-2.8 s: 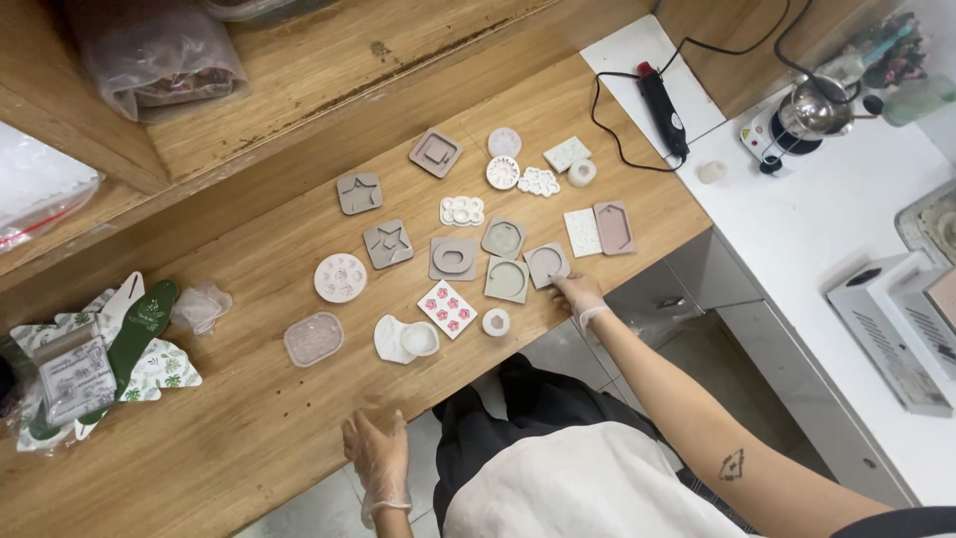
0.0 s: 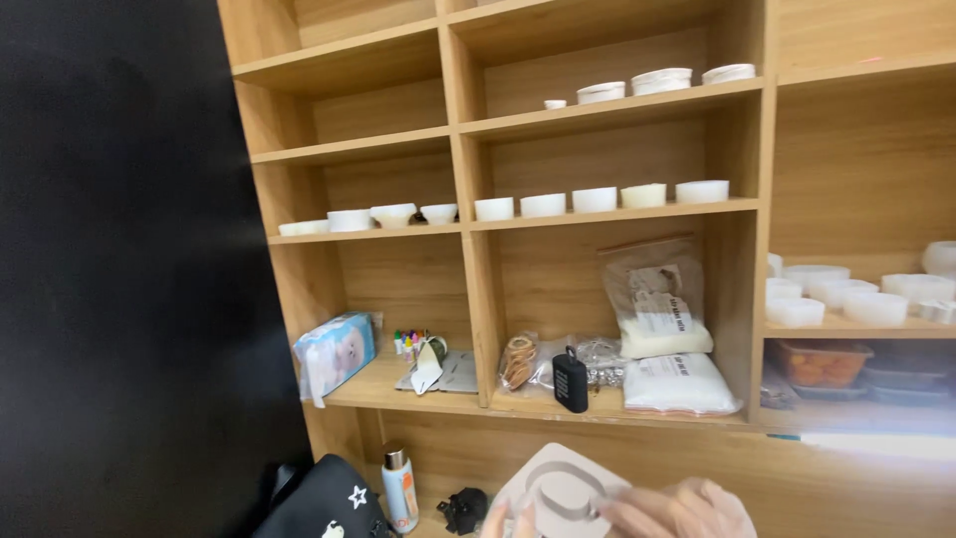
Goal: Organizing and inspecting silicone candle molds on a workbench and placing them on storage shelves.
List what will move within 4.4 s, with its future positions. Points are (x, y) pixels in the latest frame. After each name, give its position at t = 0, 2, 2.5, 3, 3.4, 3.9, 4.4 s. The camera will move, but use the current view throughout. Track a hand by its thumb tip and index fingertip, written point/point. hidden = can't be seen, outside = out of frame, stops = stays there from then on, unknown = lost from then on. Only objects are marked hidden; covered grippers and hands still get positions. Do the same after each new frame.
gray oval-cavity silicone mold: (562, 495) (806, 60) (855, 42) hidden hidden hidden hidden
right hand: (621, 516)/(608, 494) (831, 71)/(813, 53) outside outside outside outside outside

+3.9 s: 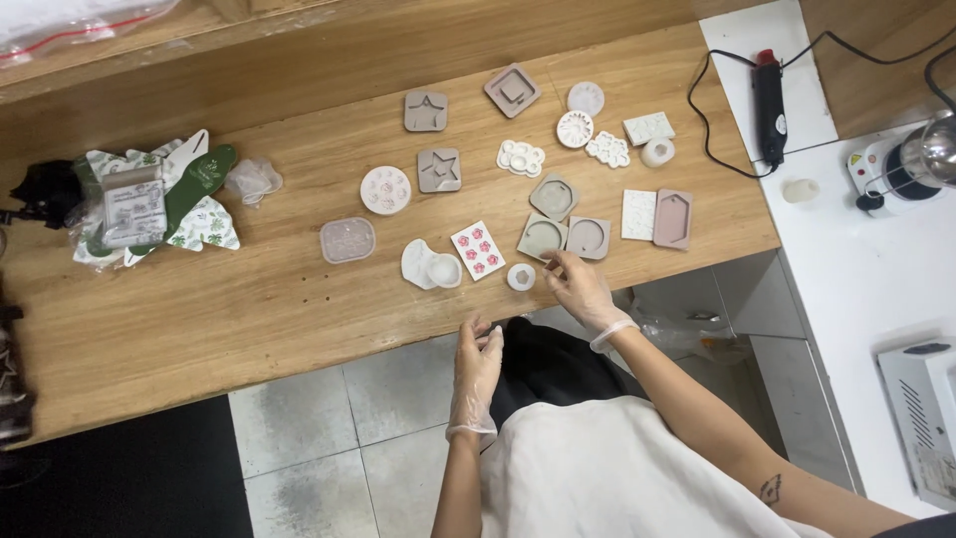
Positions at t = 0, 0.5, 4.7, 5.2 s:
left hand: (498, 329)/(477, 316) (473, 349)/(453, 332) unknown
right hand: (544, 276)/(543, 259) (535, 253)/(534, 238) unknown

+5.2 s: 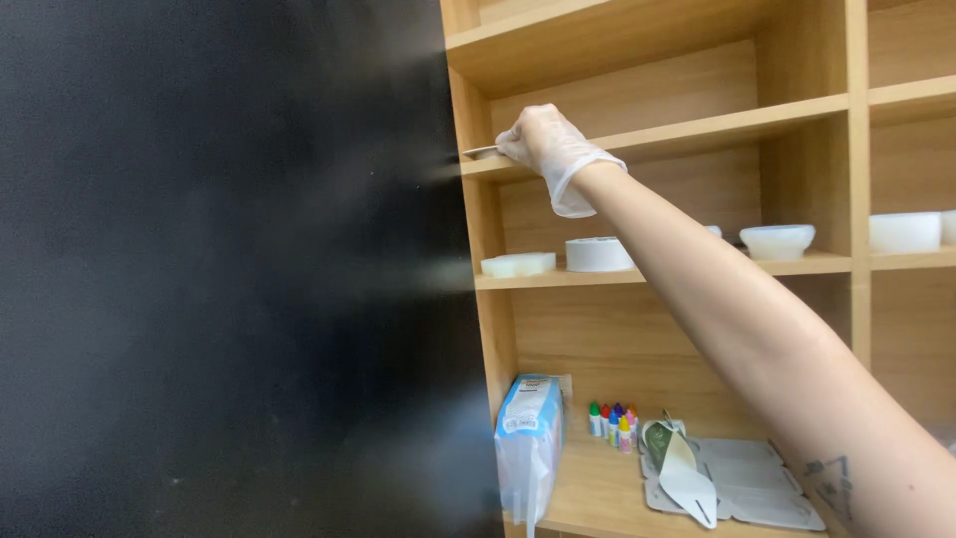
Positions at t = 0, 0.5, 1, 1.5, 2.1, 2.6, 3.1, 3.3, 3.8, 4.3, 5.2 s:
taupe square-cavity silicone mold: hidden hidden (563, 349) (565, 89) (542, 138) stops
right hand: (507, 146)/(510, 146) (495, 149)/(490, 119) (579, 365)/(555, 320) (585, 114)/(575, 105) (558, 135)/(550, 131) (620, 106)/(609, 95) outside outside unknown

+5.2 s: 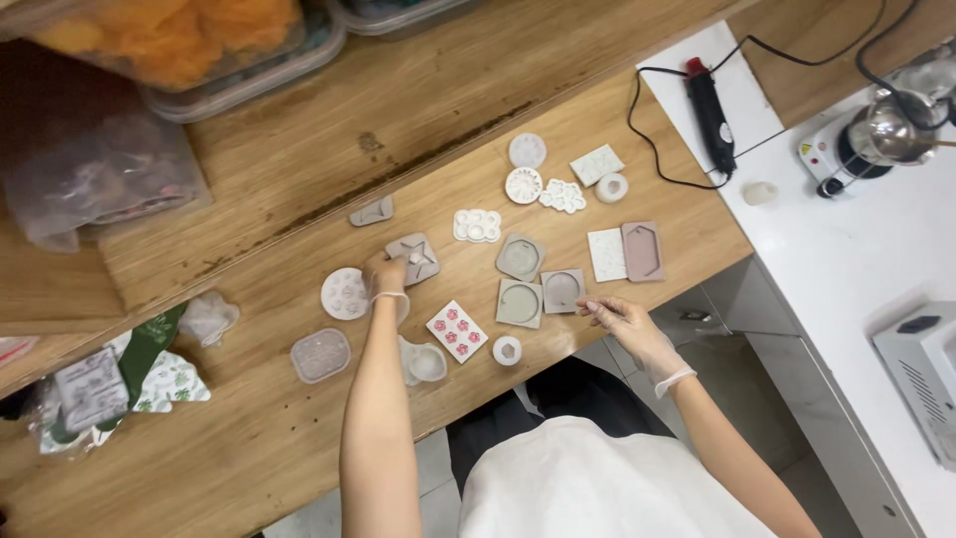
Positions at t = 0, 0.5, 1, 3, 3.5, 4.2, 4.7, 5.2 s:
gray star silicone mold with round center: (412, 259) (405, 222) (406, 247) hidden hidden hidden hidden hidden
gray star silicone mold: (372, 211) (371, 228) (369, 249) hidden hidden hidden hidden hidden
left hand: (404, 256)/(395, 253) (382, 214)/(371, 219) (394, 253)/(400, 261) unknown
right hand: (591, 305)/(583, 303) (596, 328)/(589, 326) (476, 313)/(465, 272) unknown

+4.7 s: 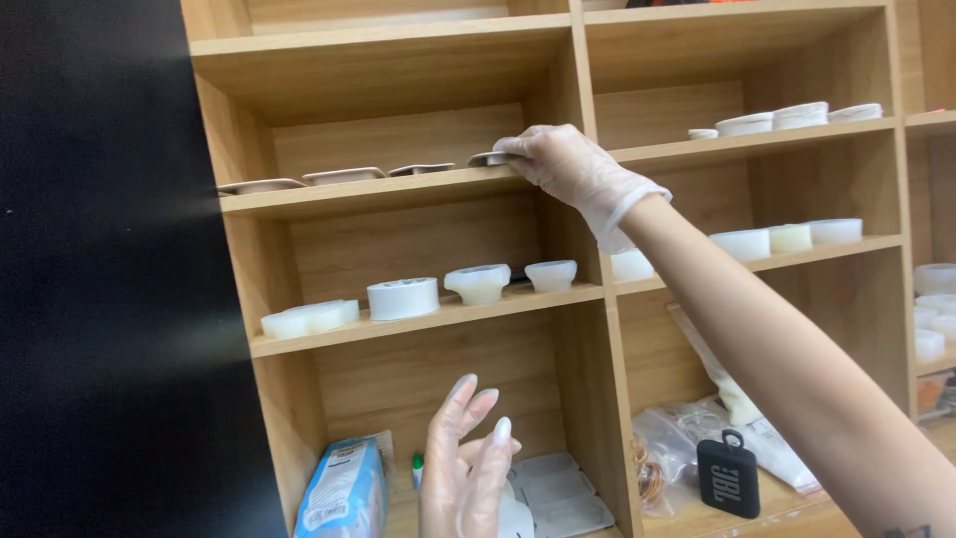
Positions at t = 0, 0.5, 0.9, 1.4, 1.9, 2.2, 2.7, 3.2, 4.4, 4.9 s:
taupe square-cavity silicone mold: (344, 175) (344, 175) (344, 175) (327, 178) (318, 177) (318, 177) (318, 177) (318, 177) (318, 177) hidden
gray star silicone mold with round center: (421, 169) (421, 169) (421, 169) (409, 170) (398, 172) (391, 173) (376, 171) (395, 169) (395, 169) hidden
gray star silicone mold: (493, 158) (473, 164) (483, 158) (483, 158) (483, 158) (483, 158) (483, 158) (446, 161) (490, 156) hidden
left hand: (502, 443)/(468, 388) (495, 473)/(467, 422) (476, 499)/(453, 455) (463, 515)/(441, 469) (380, 447)/(364, 402) (361, 418)/(349, 377) (375, 426)/(357, 386) (413, 428)/(395, 387) (632, 476)/(607, 436) outside
right hand: (510, 158)/(494, 146) (500, 165)/(475, 151) (572, 53)/(540, 42) (346, 175)/(345, 161) (350, 154)/(353, 141) (396, 165)/(400, 172) (385, 165)/(373, 154) (446, 157)/(442, 166) (813, 275)/(769, 263) outside

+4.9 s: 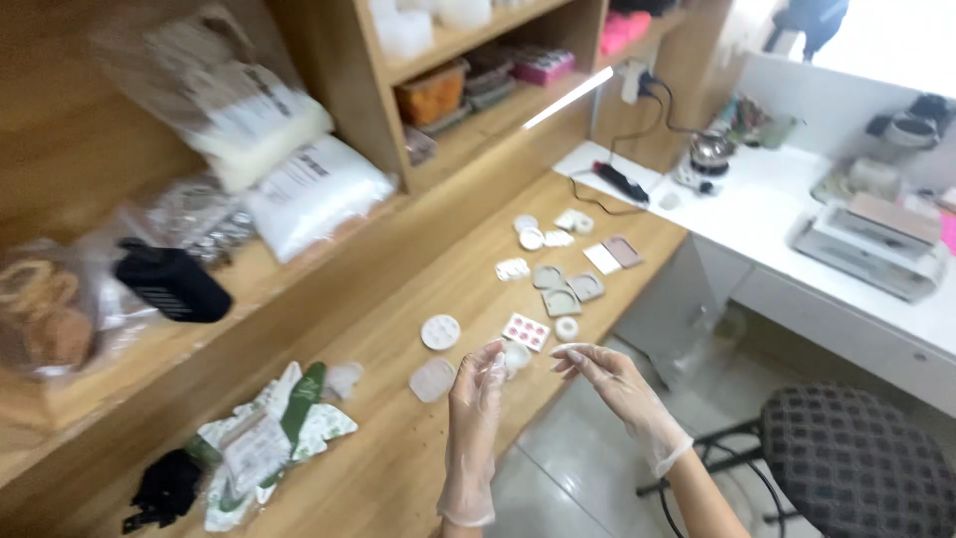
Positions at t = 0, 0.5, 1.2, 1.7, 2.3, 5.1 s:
pink tag-shaped silicone mold: (623, 251) (623, 251) (623, 251) (626, 238) (581, 419) hidden
left hand: (499, 368)/(503, 350) (551, 410)/(559, 408) (576, 327)/(576, 331) (598, 317)/(593, 319) (556, 438)/(527, 432) unknown
right hand: (573, 357)/(555, 359) (608, 353)/(596, 354) (633, 279)/(636, 290) (634, 250)/(639, 250) (587, 408)/(580, 408) unknown

